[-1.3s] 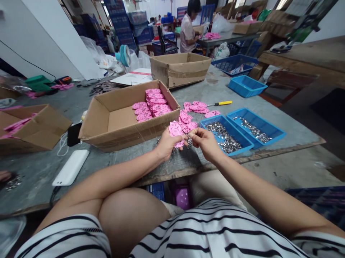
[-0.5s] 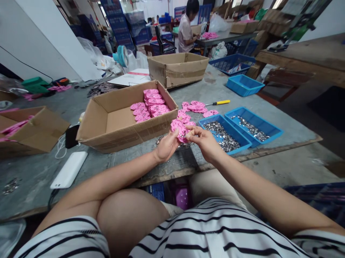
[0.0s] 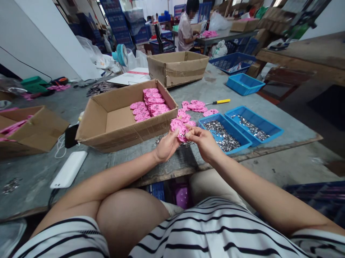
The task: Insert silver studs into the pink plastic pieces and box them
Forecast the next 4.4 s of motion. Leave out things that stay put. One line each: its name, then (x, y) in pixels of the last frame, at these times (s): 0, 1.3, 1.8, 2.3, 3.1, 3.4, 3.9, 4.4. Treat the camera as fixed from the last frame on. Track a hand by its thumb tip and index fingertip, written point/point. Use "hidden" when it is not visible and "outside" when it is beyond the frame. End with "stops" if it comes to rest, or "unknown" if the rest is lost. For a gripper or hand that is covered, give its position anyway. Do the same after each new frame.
left hand: (181, 128)/(176, 115) (183, 141)/(183, 130) (183, 141)/(181, 130) (183, 141)/(181, 130) (188, 138)/(183, 130) (194, 140)/(181, 129) (197, 145)/(185, 132) (187, 140)/(178, 130)

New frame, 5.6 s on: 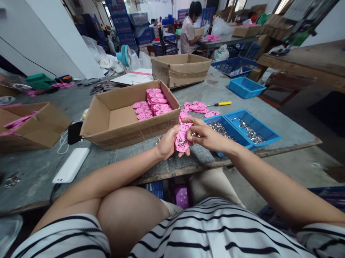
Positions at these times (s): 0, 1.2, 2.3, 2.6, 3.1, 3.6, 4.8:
pink plastic piece: (182, 139) (184, 139) (173, 136) (175, 137) (173, 135) (169, 149) (176, 162)
left hand: (185, 129)/(189, 132) (191, 143)/(188, 131) (182, 132)/(176, 130) (186, 136)/(176, 133) (186, 134)/(174, 129) (183, 149)/(170, 143) (191, 165)/(177, 151)
right hand: (186, 137)/(191, 143) (186, 138)/(190, 143) (190, 156)/(190, 160) (189, 158)/(188, 162) (192, 158)/(190, 161) (190, 156)/(189, 160) (189, 156)/(188, 160)

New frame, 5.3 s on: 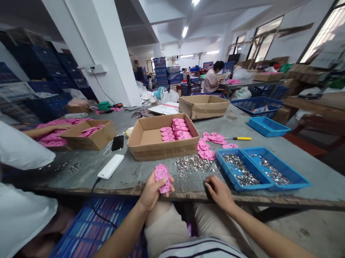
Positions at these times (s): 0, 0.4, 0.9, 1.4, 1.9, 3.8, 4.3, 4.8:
pink plastic piece: (162, 178) (148, 175) (154, 174) (157, 173) (158, 172) (180, 119) stops
left hand: (169, 177)/(166, 175) (154, 173)/(153, 172) (159, 171)/(157, 171) (161, 170)/(160, 170) (158, 166)/(159, 167) (177, 119)/(176, 117) (177, 116)/(175, 116) (165, 166)/(168, 160)
right hand: (206, 182)/(206, 185) (206, 182)/(206, 185) (206, 182)/(206, 185) (206, 184)/(207, 187) (208, 189)/(208, 193) unknown

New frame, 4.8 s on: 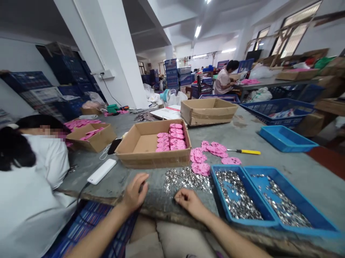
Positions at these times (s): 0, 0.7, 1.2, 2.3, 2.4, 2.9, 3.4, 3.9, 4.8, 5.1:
blue tray of silver studs: (240, 195) (240, 195) (240, 195) (240, 195) (240, 195) (240, 195) (244, 190) (256, 188) (258, 193) (258, 193)
blue tray of silver studs: (286, 200) (286, 200) (286, 200) (286, 200) (286, 200) (286, 200) (286, 200) (301, 194) (285, 189) (285, 189)
left hand: (147, 179)/(151, 172) (145, 185)/(143, 177) (146, 184)/(145, 174) (146, 184)/(144, 173) (146, 184)/(144, 173) (143, 187)/(142, 179) (142, 187)/(142, 184) (144, 186)/(143, 184) (158, 182)/(156, 179) (160, 182)/(158, 179)
right hand: (176, 200)/(177, 203) (173, 198)/(174, 200) (171, 201)/(175, 199) (171, 202)/(174, 198) (171, 202)/(174, 198) (174, 202)/(175, 204) (215, 186)/(210, 178) (236, 190)/(227, 181) (194, 169)/(205, 157) (192, 171)/(204, 157)

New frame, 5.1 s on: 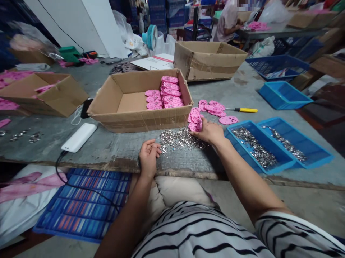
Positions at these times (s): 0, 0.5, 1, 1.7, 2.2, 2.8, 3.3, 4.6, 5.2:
pink plastic piece: (195, 125) (181, 160) (177, 156) (177, 156) (175, 161) (165, 157) stops
left hand: (156, 145)/(153, 141) (188, 155)/(185, 151) (182, 152)/(180, 150) (182, 152)/(180, 152) (185, 160)/(180, 155) (178, 159)/(170, 154) (177, 161)/(170, 155) (162, 157)/(167, 143) (163, 157)/(168, 144)
right hand: (190, 131)/(203, 116) (197, 160)/(192, 142) (209, 147)/(207, 148) (204, 146)/(202, 148) (186, 152)/(185, 153) (181, 157)/(180, 156) (178, 159)/(180, 163) (172, 157)/(176, 162) (172, 157)/(176, 163)

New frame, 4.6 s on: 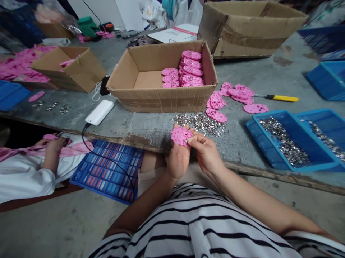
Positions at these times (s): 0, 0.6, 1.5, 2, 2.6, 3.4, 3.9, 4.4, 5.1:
left hand: (178, 137)/(182, 125) (179, 138)/(183, 126) (173, 135)/(181, 122) (175, 132)/(183, 119) (178, 131)/(187, 117) (191, 143)/(184, 122) (190, 143)/(183, 122) (190, 143)/(185, 123) (193, 143)/(186, 125)

